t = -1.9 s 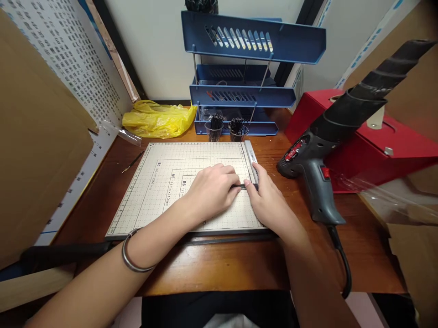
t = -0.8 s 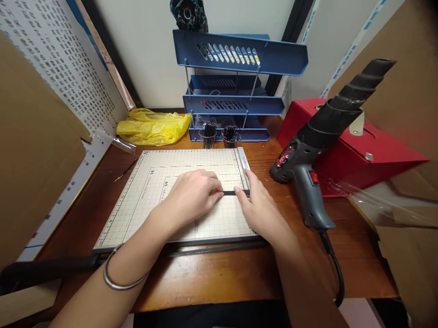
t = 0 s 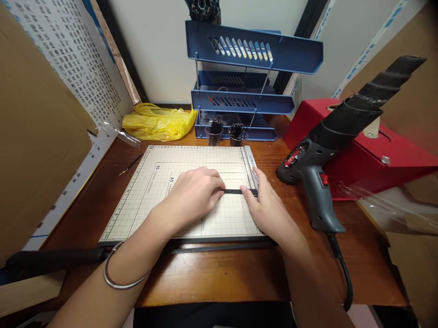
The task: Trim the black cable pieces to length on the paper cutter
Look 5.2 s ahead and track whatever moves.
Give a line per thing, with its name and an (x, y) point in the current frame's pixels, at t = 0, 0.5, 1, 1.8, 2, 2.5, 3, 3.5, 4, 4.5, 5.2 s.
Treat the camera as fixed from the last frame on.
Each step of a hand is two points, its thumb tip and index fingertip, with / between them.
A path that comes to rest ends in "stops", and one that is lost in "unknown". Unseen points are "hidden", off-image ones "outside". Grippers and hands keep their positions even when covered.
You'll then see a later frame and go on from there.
left hand: (220, 190)/(223, 193) (219, 191)/(221, 195) (218, 191)/(220, 193) (217, 186)/(217, 190) (217, 185)/(217, 189) (218, 187)/(217, 190) (217, 185)/(217, 188) (216, 188)/(207, 201) (216, 189)/(209, 202) (217, 187)/(208, 199) (217, 187)/(209, 197)

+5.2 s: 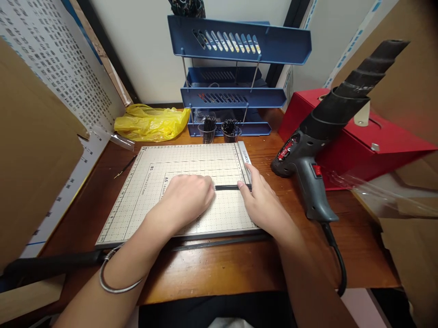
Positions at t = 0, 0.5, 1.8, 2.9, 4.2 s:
left hand: (211, 185)/(204, 195) (212, 183)/(204, 193) (211, 187)/(204, 198) (214, 189)/(216, 187) (249, 217)/(237, 186)

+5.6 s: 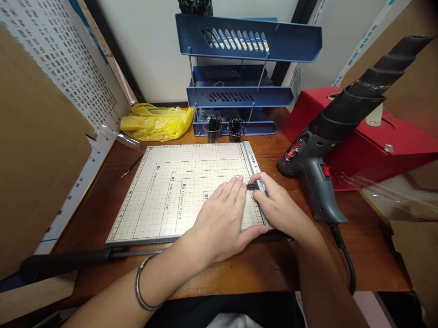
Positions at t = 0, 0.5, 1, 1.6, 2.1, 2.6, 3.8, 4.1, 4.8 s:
left hand: (271, 229)/(246, 184) (277, 242)/(247, 184) (275, 256)/(247, 185) (273, 256)/(247, 185) (271, 249)/(247, 185) stops
right hand: (257, 191)/(249, 185) (253, 181)/(255, 164) (249, 181)/(254, 161) (251, 181)/(254, 160) (257, 181)/(256, 164) (258, 176)/(254, 164) (282, 210)/(272, 211) (279, 210)/(274, 208) (280, 210)/(274, 206)

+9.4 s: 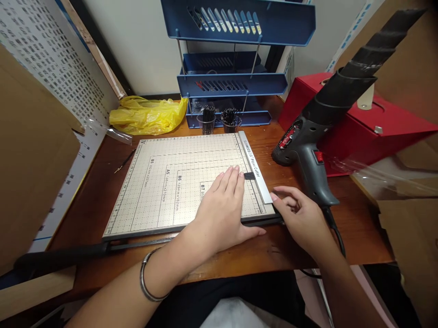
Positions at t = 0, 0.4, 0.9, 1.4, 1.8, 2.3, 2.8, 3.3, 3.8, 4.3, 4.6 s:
bundle of black cable pieces: (246, 175) (247, 175) (246, 175) (245, 175) (245, 175) (245, 176) (240, 177) (233, 177) (233, 177) (237, 177) (238, 177)
right hand: (273, 194)/(272, 192) (278, 179)/(274, 178) (268, 190)/(267, 188) (260, 161)/(258, 161) (247, 167)/(247, 151) (245, 170)/(246, 152) (245, 169)/(244, 153) stops

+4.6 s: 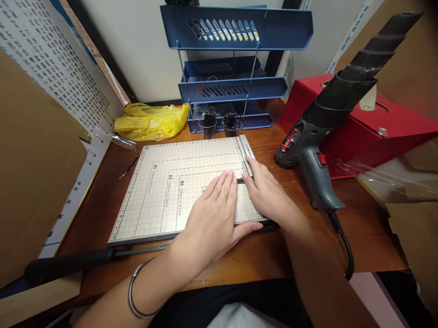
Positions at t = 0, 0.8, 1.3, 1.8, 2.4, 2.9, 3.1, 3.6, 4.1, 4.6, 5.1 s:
left hand: (264, 228)/(237, 180) (262, 245)/(238, 183) unknown
right hand: (245, 173)/(244, 159) (245, 173)/(245, 159) (251, 180)/(245, 167) (249, 183)/(245, 180) (251, 172)/(246, 165) (248, 174)/(243, 163) (248, 174)/(244, 163) (249, 173)/(243, 162) (249, 171)/(246, 160) (247, 173)/(244, 162) (243, 172)/(245, 160)

